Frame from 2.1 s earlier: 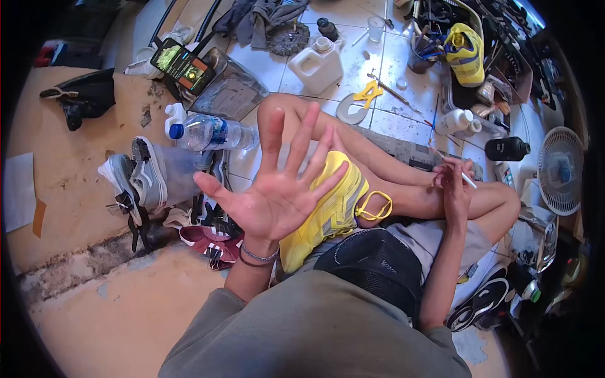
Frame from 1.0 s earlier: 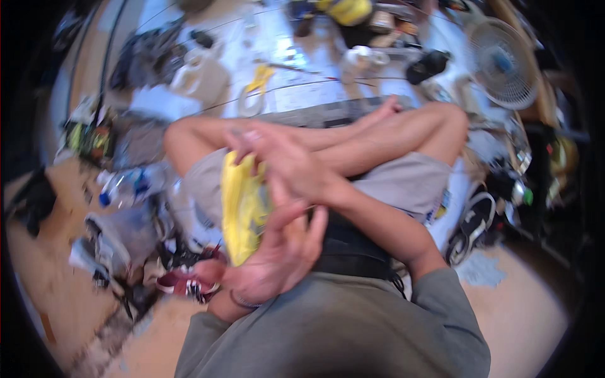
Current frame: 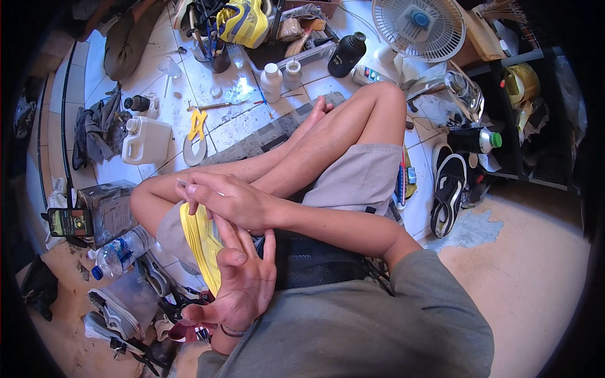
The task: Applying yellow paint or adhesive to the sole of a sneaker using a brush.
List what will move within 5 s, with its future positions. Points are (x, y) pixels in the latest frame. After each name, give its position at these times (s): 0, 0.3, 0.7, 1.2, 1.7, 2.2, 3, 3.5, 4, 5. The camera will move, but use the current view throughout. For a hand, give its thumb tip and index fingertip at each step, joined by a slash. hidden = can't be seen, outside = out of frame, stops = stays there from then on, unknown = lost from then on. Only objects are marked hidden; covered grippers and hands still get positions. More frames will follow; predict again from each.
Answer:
white-handled paintbrush with pink tip: (203, 188) (252, 154) (223, 179) (227, 174) (279, 190) (272, 237) (461, 156) (409, 165) (422, 171) (423, 176)
left hand: (179, 319)/(226, 257) (282, 276)/(281, 238) (329, 307)/(323, 284) (331, 309)/(328, 281) (312, 272)/(312, 259) (314, 296)/(323, 278) (382, 222)/(381, 213) (387, 186)/(382, 182) (396, 154)/(393, 151) (400, 171)/(401, 170)
right hand: (192, 187)/(189, 196) (239, 149)/(225, 162) (270, 174)/(237, 200) (269, 171)/(239, 193) (401, 187)/(311, 224) (352, 254)/(278, 272) (470, 159)/(451, 149) (410, 161)/(404, 161) (427, 166)/(417, 166) (426, 173)/(415, 172)

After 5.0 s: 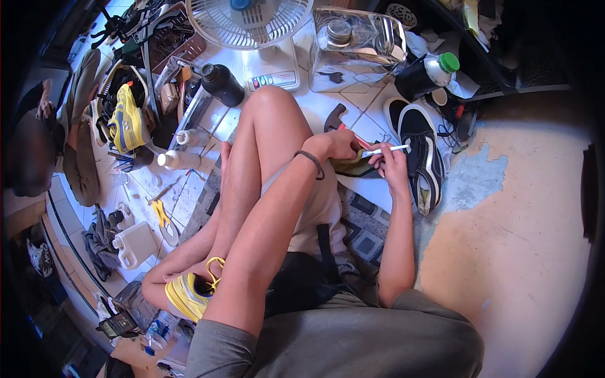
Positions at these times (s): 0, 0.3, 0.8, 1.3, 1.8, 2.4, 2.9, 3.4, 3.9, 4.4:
white-handled paintbrush with pink tip: (381, 150) (380, 149) (383, 151) (381, 149) (384, 150) (386, 150) (173, 290) (182, 299) (173, 297) (165, 315)
left hand: (352, 157)/(357, 153) (357, 157)/(357, 153) (365, 158)/(361, 154) (368, 156)/(362, 154) (365, 162)/(363, 155) (310, 141)/(321, 149) (192, 318)/(195, 314) (196, 323)/(201, 316) (179, 319)/(167, 305) (165, 320)/(174, 314)
right hand: (382, 145)/(370, 150) (385, 144)/(372, 148) (381, 147)/(371, 154) (382, 145)/(372, 150) (385, 145)/(375, 150) (400, 138)/(374, 143) (166, 291)/(179, 292) (172, 295)/(187, 299) (171, 304)/(173, 288) (164, 309)/(156, 291)

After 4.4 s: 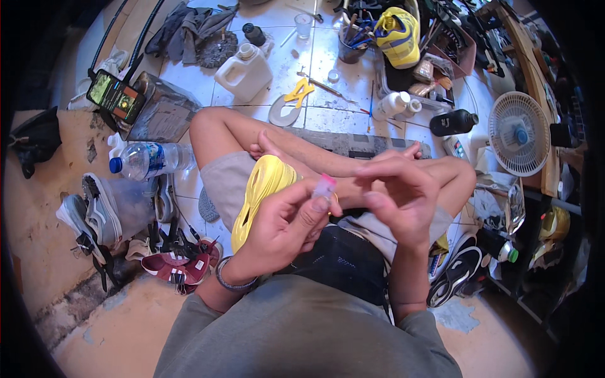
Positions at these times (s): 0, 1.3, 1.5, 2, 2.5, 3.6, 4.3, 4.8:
white-handled paintbrush with pink tip: (320, 194) (333, 213) (329, 214) (323, 221) (327, 220) (343, 214) (342, 215) (338, 212)
left hand: (320, 200)/(334, 207) (338, 219)/(342, 222) (341, 218)/(345, 216) (330, 222)/(337, 218) (329, 229)/(337, 217) (338, 225)/(341, 214) (341, 228)/(344, 216) (336, 222)/(337, 209)
right hand: (371, 201)/(363, 170) (379, 195)/(376, 182) (357, 213)/(360, 198) (388, 187)/(394, 185) (343, 225)/(350, 206) (353, 199)/(349, 200) (344, 203)/(348, 190) (352, 200)/(355, 188)

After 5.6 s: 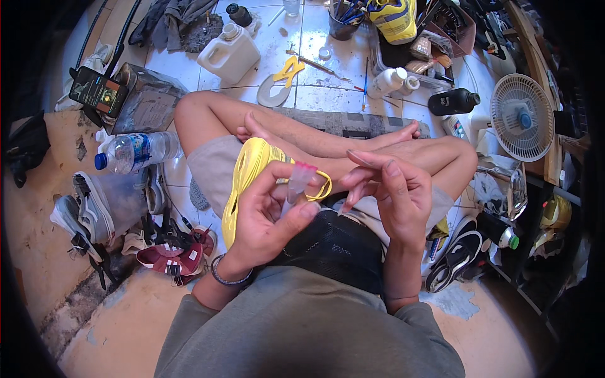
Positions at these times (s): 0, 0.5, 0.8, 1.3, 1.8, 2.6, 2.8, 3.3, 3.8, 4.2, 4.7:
white-handled paintbrush with pink tip: (291, 197) (284, 182) (284, 184) (288, 181) (316, 200) (316, 202) (314, 201) (320, 214) (287, 204) (305, 216) (309, 210)
left hand: (313, 205)/(308, 175) (315, 182)/(309, 161) (315, 181)/(307, 164) (316, 185)/(315, 183) (338, 210)/(329, 207) (334, 212)/(330, 211) (332, 209)/(335, 204) (319, 220)/(334, 192) (316, 199)/(310, 173) (321, 207)/(317, 192) (326, 211)/(323, 193)
right hand: (393, 162)/(355, 152) (374, 187)/(329, 174) (362, 194)/(325, 171) (374, 179)/(355, 148) (355, 180)/(352, 170) (378, 167)/(366, 163) (386, 159)/(365, 149) (382, 182)/(361, 173) (358, 198)/(331, 181) (353, 193)/(339, 155) (329, 230)/(334, 218)

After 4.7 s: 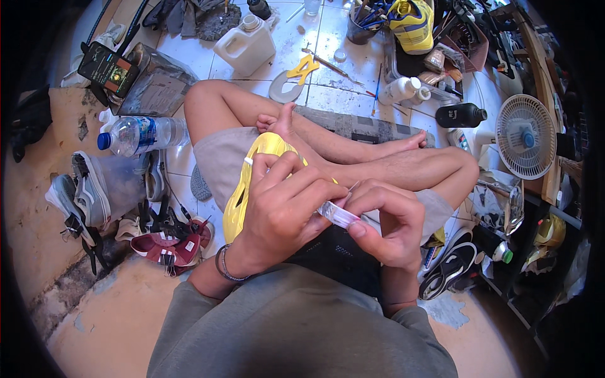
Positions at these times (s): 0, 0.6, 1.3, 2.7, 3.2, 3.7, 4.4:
white-handled paintbrush with pink tip: (323, 208) (330, 199) (324, 183) (232, 145) (244, 117) hidden hidden
left hand: (339, 210)/(338, 192) (337, 210)/(344, 185) (340, 205)/(333, 181) (269, 142)/(269, 134) (246, 102)/(260, 96) (248, 106)/(259, 108) (214, 128)/(224, 158)
right hand: (342, 229)/(348, 218) (358, 207)/(348, 201) (355, 175)/(361, 169) (325, 135)/(342, 123) (50, 164)/(51, 107) (58, 172)/(36, 177) (346, 134)/(351, 144)

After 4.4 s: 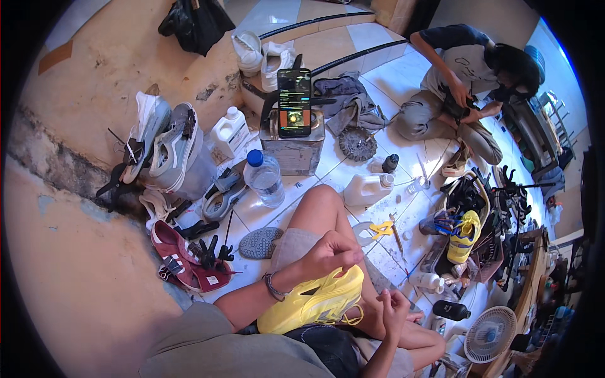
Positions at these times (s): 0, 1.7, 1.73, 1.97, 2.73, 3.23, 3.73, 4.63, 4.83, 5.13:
white-handled paintbrush with pink tip: hidden (398, 317) (399, 319) (406, 322) (405, 335) (403, 332) (402, 327) (354, 314) (353, 314) (353, 334)
left hand: (360, 254)/(341, 269) (398, 329)/(402, 318) (398, 329)/(404, 318) (403, 330)/(415, 322) (395, 338)/(406, 325) (395, 336)/(404, 328) (393, 332)/(401, 323) (369, 330)/(381, 320) (369, 332)/(380, 323) (363, 339)/(376, 328)
right hand: (384, 290)/(382, 297) (385, 293)/(382, 291) (389, 298)/(384, 295) (401, 333)/(403, 324) (414, 337)/(403, 338) (414, 333)/(402, 339) (412, 329)/(401, 335) (365, 335)/(371, 328) (363, 337)/(370, 330) (357, 344)/(364, 337)

